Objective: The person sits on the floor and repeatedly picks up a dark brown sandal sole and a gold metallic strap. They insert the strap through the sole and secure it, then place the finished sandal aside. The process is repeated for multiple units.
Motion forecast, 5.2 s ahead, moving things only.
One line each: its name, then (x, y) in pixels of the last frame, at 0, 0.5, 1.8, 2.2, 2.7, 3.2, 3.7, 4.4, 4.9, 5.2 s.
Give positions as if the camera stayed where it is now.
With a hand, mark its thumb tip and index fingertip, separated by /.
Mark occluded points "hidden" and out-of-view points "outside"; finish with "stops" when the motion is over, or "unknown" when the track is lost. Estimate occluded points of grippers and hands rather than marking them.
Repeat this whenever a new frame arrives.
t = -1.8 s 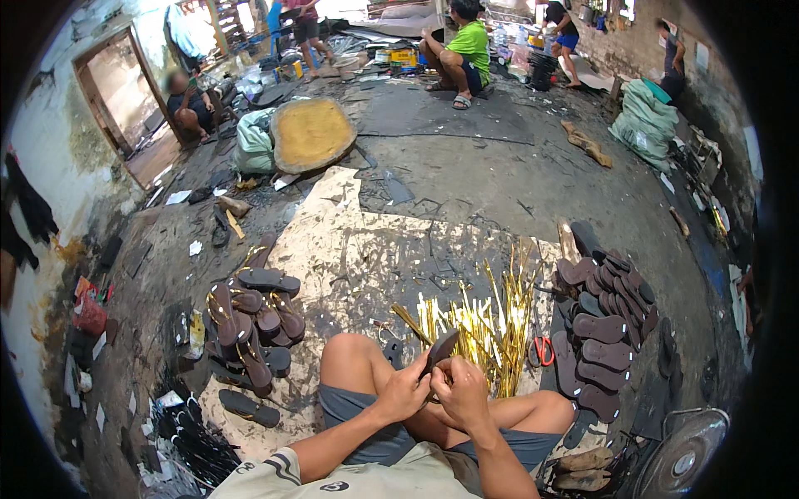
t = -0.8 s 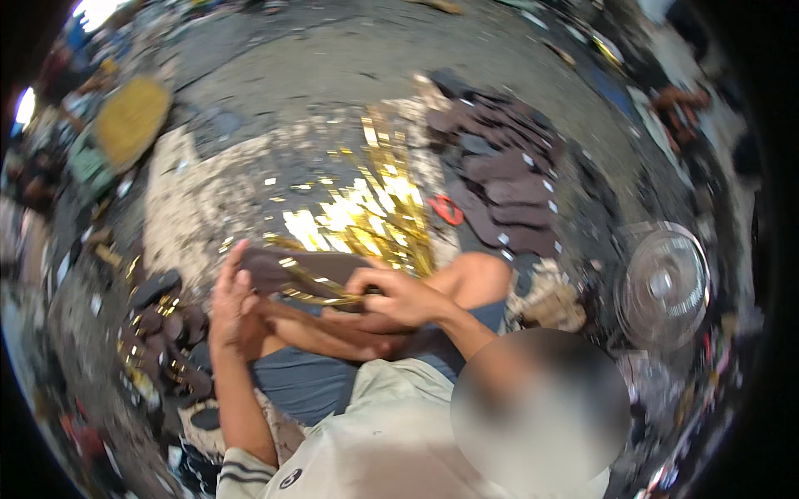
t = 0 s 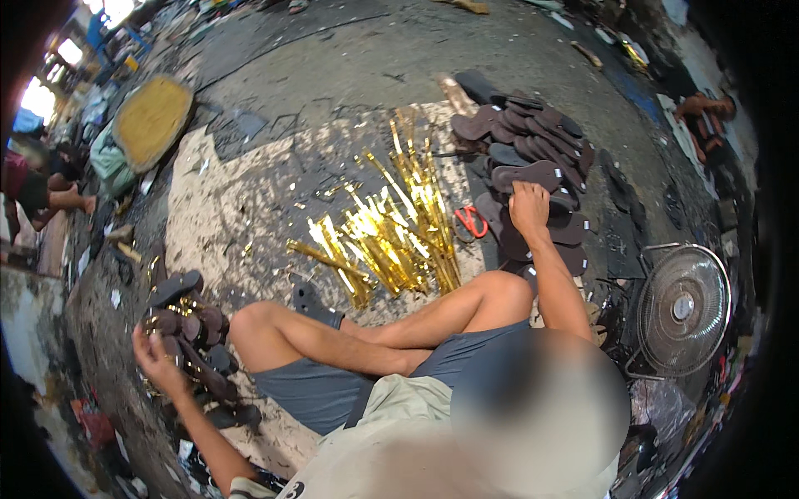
dark brown sandal sole: (527, 177) (260, 348) (294, 401) (294, 401) (309, 393) (297, 333) (313, 316) (308, 304) (360, 272) (365, 279)
gold metallic strap: hidden hidden (307, 307) (307, 303) (378, 394) (313, 330) (343, 329) (325, 289) (363, 270) (331, 343)
left hand: (153, 336)/(141, 327) (228, 329)/(203, 302) (297, 311)/(298, 292) (304, 312)/(305, 292) (292, 372)/(273, 337) (295, 330)/(293, 314) (321, 333)/(308, 295) (297, 294)/(299, 279) (333, 304)/(332, 284) (284, 300)/(288, 276)
right hand: (513, 200)/(515, 183) (361, 258)/(353, 247) (335, 316)/(317, 299) (330, 321)/(314, 304) outside (325, 341)/(326, 326) (327, 328)/(335, 321) (345, 306)/(348, 291) (368, 278)/(362, 291) (370, 288)/(359, 288)

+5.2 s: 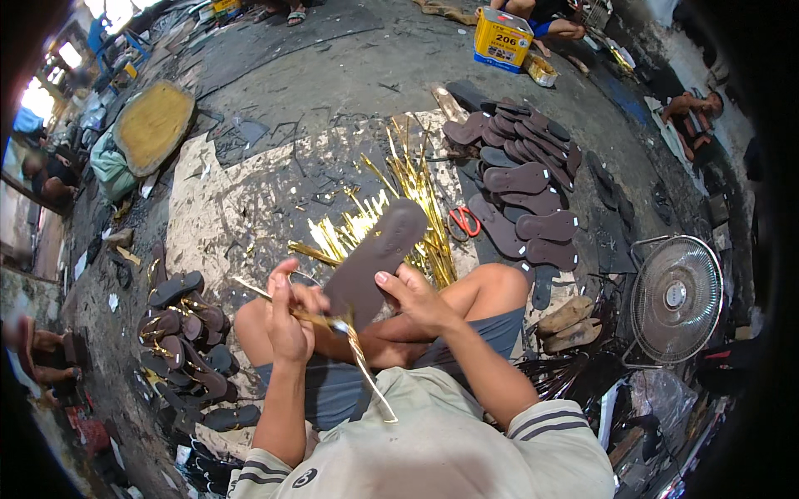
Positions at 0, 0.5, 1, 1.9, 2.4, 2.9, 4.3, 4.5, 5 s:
dark brown sandal sole: (375, 264) (311, 286) (319, 281) (323, 271) (347, 271) (314, 266) (172, 341) hidden hidden
dark brown sandal sole: (497, 225) (497, 225) (497, 225) (497, 225) (497, 225) (497, 225) (497, 227) (464, 199) (298, 362)
gold metallic strap: (340, 327) (340, 307) (339, 320) (330, 311) (360, 293) (337, 263) hidden hidden hidden
left hand: (297, 283)/(301, 262) (308, 269)/(311, 254) (336, 286)/(333, 277) (346, 287)/(306, 250) (348, 300)/(342, 270) (302, 276)/(296, 255) (164, 325)/(154, 313) (227, 301)/(234, 284) (278, 347)/(248, 317)
right hand: (378, 276)/(366, 278) (369, 284)/(389, 265) (352, 281)/(358, 274) (345, 292)/(347, 283) (350, 289)/(357, 284) (368, 276)/(371, 254) (507, 250)/(513, 232) (493, 222)/(485, 207) (404, 240)/(408, 234)

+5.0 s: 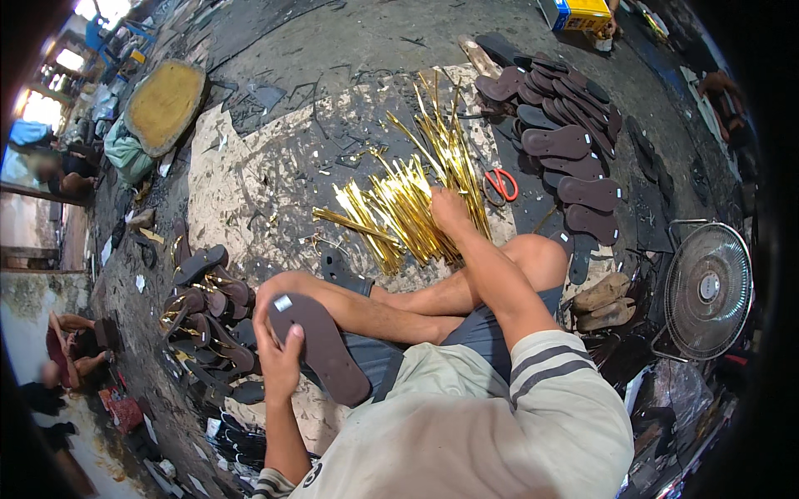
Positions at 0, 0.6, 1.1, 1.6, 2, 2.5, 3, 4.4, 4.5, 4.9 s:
dark brown sandal sole: (318, 348) (314, 377) (314, 377) (314, 377) (314, 377) (331, 373) (305, 308) (331, 261) (345, 255) (378, 239)
gold metallic strap: hidden (353, 261) (350, 269) (341, 265) (351, 266) (436, 363) (341, 285) (367, 177) (375, 176) (388, 221)
left hand: (300, 328)/(268, 298) (305, 234)/(304, 212) (317, 274)/(312, 249) (326, 275)/(312, 243) (346, 272)/(324, 240) (326, 356)/(317, 328) (329, 292)/(324, 268) (313, 260)/(313, 244) (322, 262)/(322, 244) (351, 265)/(344, 246)
right hand: (434, 203)/(437, 196) (381, 279)/(378, 271) (378, 262)/(364, 235) (380, 282)/(349, 265) (361, 284)/(363, 269) outside (357, 295)/(354, 282) (379, 283)/(371, 273) (389, 264)/(375, 265) (397, 237)/(389, 245)

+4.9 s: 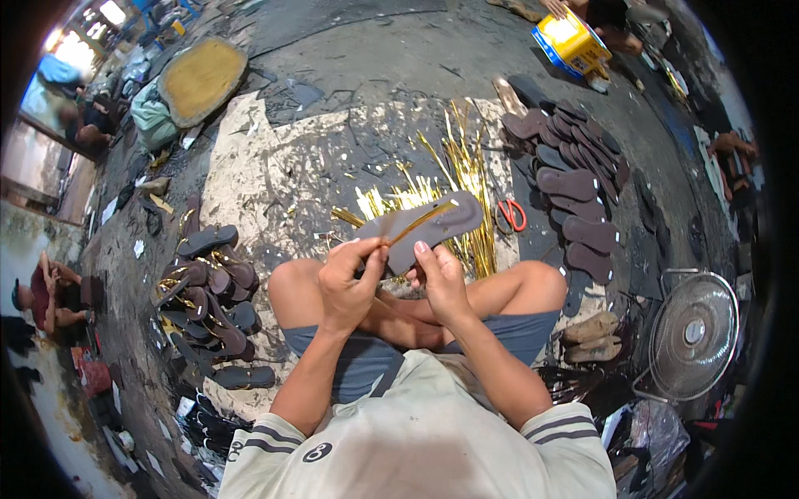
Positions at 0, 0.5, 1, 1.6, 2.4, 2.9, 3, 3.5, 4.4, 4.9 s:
dark brown sandal sole: (418, 231) (358, 254) (362, 253) (374, 248) (388, 248) (384, 240) (377, 238) (388, 271) (171, 307) hidden
dark brown sandal sole: (589, 233) (589, 233) (589, 233) (589, 233) (589, 233) (589, 233) (589, 233) (589, 233) (591, 235) (582, 259)
gold metallic strap: (418, 223) (377, 287) (382, 296) (378, 292) (394, 264) (396, 261) (387, 252) (413, 258) (159, 307) hidden
left hand: (377, 258)/(375, 238) (355, 233)/(371, 221) (378, 254)/(378, 246) (387, 268)/(381, 251) (387, 272)/(385, 238) (383, 264)/(375, 233) (380, 262)/(371, 236) (356, 289)/(354, 270) (174, 315)/(165, 311) (301, 278)/(295, 262)
right hand: (421, 241)/(410, 249) (422, 267)/(424, 262) (400, 252)/(404, 247) (394, 259)/(404, 251) (396, 266)/(405, 263) (392, 264)/(395, 254) (394, 263)/(397, 244) (431, 241)/(428, 237) (564, 233)/(568, 221) (565, 244)/(571, 233)

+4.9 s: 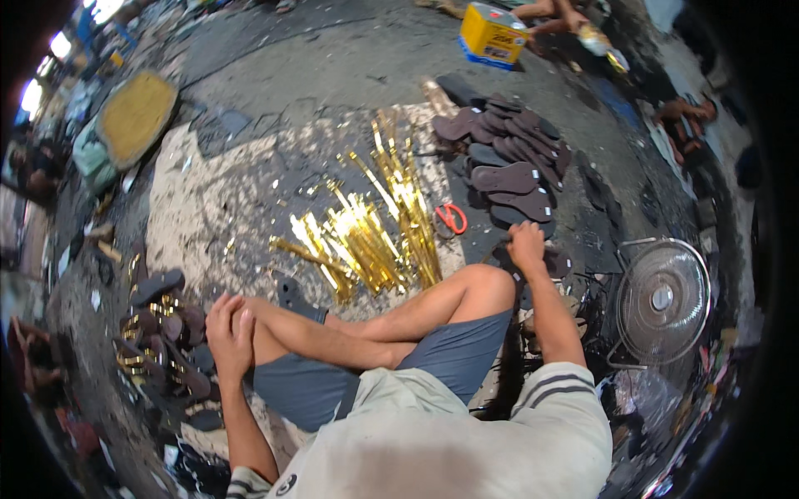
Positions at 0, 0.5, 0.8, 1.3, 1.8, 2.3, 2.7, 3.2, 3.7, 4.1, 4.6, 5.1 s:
dark brown sandal sole: (531, 253) (255, 296) (281, 371) (299, 373) (299, 373) (299, 373) (299, 373) (293, 372) (302, 357) (313, 301) (322, 289) (322, 288)
gold metallic strap: hidden hidden hidden (293, 289) (305, 298) (321, 262) (315, 269) (425, 354) (405, 375) (320, 302) (319, 294) (317, 287)
left hand: (246, 316)/(239, 301) (225, 304)/(209, 284) (251, 359)/(232, 334) (264, 291)/(259, 272) (269, 287)/(266, 273) (294, 264)/(297, 244) (299, 269)/(300, 244) (264, 343)/(242, 307) (279, 342)/(277, 328) (311, 310)/(307, 287) (323, 312)/(311, 270) (311, 297)/(308, 268)
right hand: (511, 241)/(515, 228) (342, 267)/(342, 265) (372, 250)/(377, 246) (326, 268)/(326, 267) (383, 230)/(384, 226) (352, 268)/(340, 248) (339, 286)/(326, 268) (451, 442)/(442, 429) (414, 467)/(408, 462) (332, 312)/(336, 300) (328, 301)/(337, 293) (338, 295)/(340, 281)

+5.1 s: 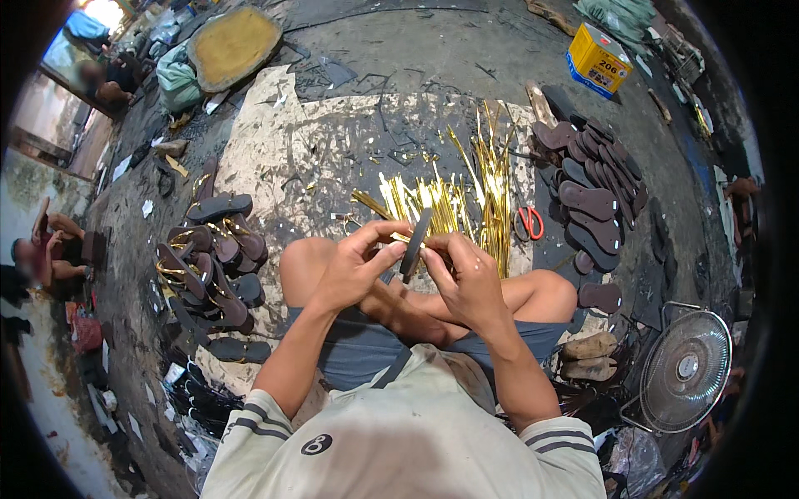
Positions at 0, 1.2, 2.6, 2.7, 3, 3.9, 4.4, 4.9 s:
dark brown sandal sole: (416, 245) (384, 241) (380, 238) (380, 239) (380, 236) (382, 238) (423, 255) (416, 241)
gold metallic strap: (409, 242) (395, 275) (384, 278) (384, 279) (382, 275) (391, 280) (437, 247) (424, 250)
left hand: (400, 250)/(404, 223) (384, 219)/(395, 208) (397, 254)/(397, 242) (398, 255)/(398, 243) (397, 252)/(393, 239) (401, 251)/(398, 236) (422, 267)/(420, 231) (416, 260)/(413, 228)
right hand: (428, 255)/(434, 243) (439, 263)/(438, 257) (411, 248)/(422, 244) (410, 248)/(421, 244) (406, 243)/(419, 240) (415, 248)/(421, 242) (431, 254)/(437, 251) (422, 260)/(431, 252)

